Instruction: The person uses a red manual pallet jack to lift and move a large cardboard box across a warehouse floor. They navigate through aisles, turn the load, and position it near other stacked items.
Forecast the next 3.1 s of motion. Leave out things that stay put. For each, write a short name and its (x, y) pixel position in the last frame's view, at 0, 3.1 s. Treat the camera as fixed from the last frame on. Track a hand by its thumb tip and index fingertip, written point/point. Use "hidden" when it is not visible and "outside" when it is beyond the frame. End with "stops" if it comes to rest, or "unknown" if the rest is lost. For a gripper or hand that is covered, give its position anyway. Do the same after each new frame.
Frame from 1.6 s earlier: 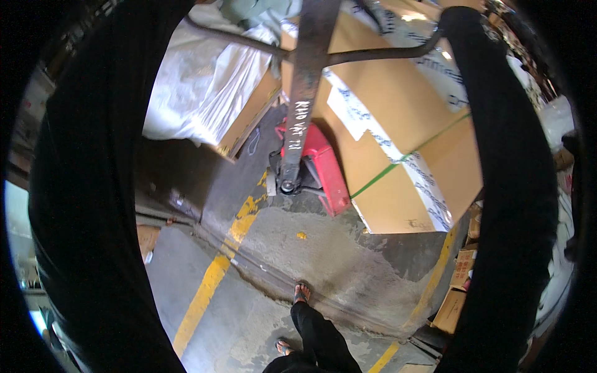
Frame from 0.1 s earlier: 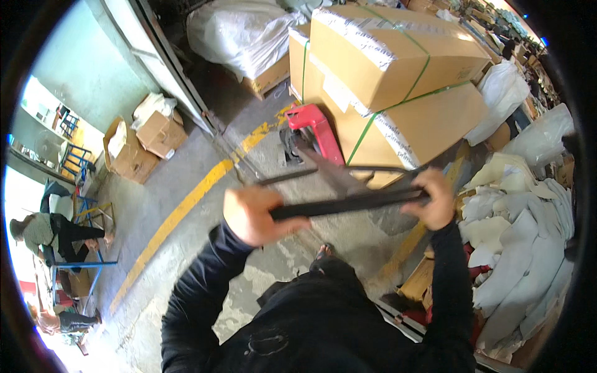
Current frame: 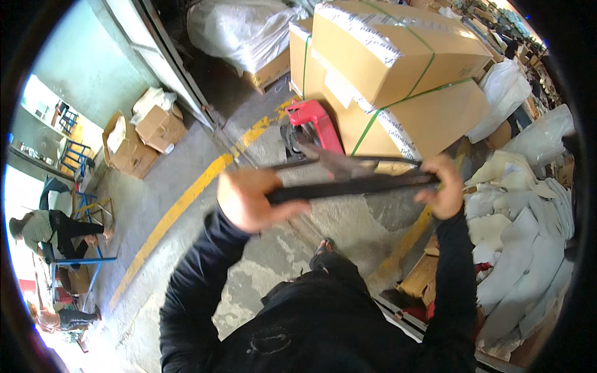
red manual pallet jack: (312, 133) (306, 75)
stack of large green-strapped cardboard boxes: (384, 84) (365, 62)
left hand: (305, 204)/(274, 185) outside
right hand: (412, 185)/(429, 163) outside

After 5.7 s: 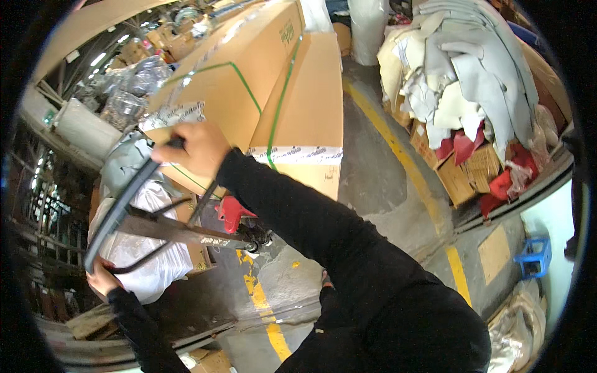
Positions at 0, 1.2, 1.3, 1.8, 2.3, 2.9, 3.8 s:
red manual pallet jack: (233, 222) (279, 234) (270, 231) (240, 231) (239, 260) (312, 276) (253, 296)
stack of large green-strapped cardboard boxes: (261, 107) (245, 129) (240, 129) (208, 154) (197, 183) (251, 174) (185, 204)
left hand: (93, 256)/(99, 260) (444, 194)/(416, 216) (448, 181)/(415, 200) (410, 264)/(399, 229) (356, 306)/(339, 302) (383, 340)/(369, 342) (131, 284)/(129, 283)
right hand: (152, 158)/(178, 145) (387, 108)/(384, 108) (385, 100)/(382, 101) (385, 98)/(385, 100) (391, 141)/(377, 137) (422, 196)/(417, 192) (220, 107)/(225, 86)

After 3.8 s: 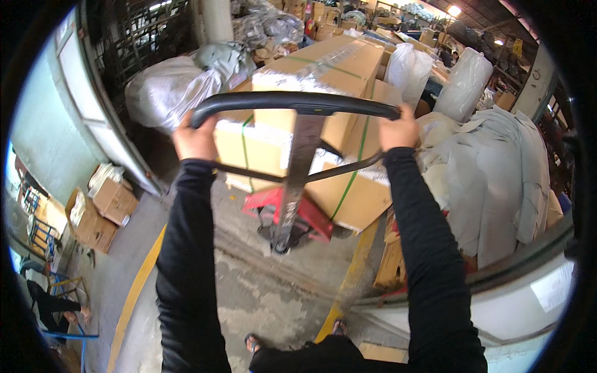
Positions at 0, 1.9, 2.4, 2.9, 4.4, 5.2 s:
red manual pallet jack: (289, 210) hidden (232, 118) (230, 112) (262, 91) (243, 70)
stack of large green-strapped cardboard boxes: (322, 126) hidden (270, 96) (264, 93) (326, 78) (270, 60)

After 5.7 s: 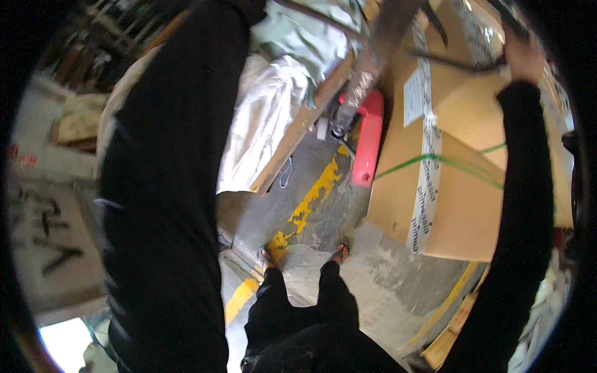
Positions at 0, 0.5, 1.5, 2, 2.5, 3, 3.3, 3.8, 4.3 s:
red manual pallet jack: (362, 117) (314, 164) (328, 245) (358, 344) outside outside outside outside outside
stack of large green-strapped cardboard boxes: (452, 140) (437, 158) (483, 220) (504, 319) outside outside outside hidden outside
left hand: outside (297, 197)/(295, 173) (315, 273)/(315, 266) outside/(270, 371) outside outside outside outside outside

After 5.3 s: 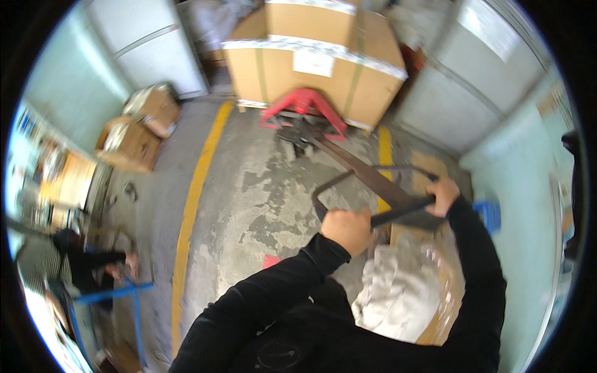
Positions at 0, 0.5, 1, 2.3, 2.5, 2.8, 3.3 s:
red manual pallet jack: (305, 119) (323, 189) (313, 293) outside outside outside outside
stack of large green-strapped cardboard boxes: (315, 54) (334, 128) (330, 248) outside outside outside outside
left hand: (370, 230)/(360, 222) (356, 312)/(342, 306) (276, 365)/(266, 366) outside outside outside outside
right hand: (427, 206)/(431, 195) (423, 278)/(430, 272) (359, 358)/(371, 355) outside outside outside outside

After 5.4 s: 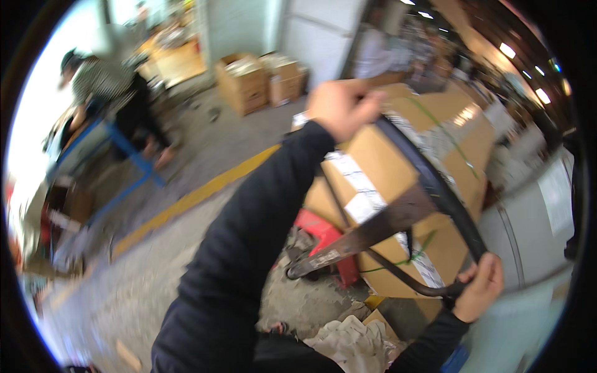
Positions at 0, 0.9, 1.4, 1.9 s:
red manual pallet jack: (322, 247) (314, 242) (293, 202) (297, 181)
stack of large green-strapped cardboard boxes: (410, 177) (340, 151) (359, 140) (371, 115)
left hand: (380, 98)/(368, 104) (408, 129)/(392, 125) (408, 146)/(399, 142) (391, 132)/(384, 130)
right hand: (488, 257)/(479, 259) (517, 278)/(499, 279) (520, 290)/(499, 296) (508, 292)/(491, 295)

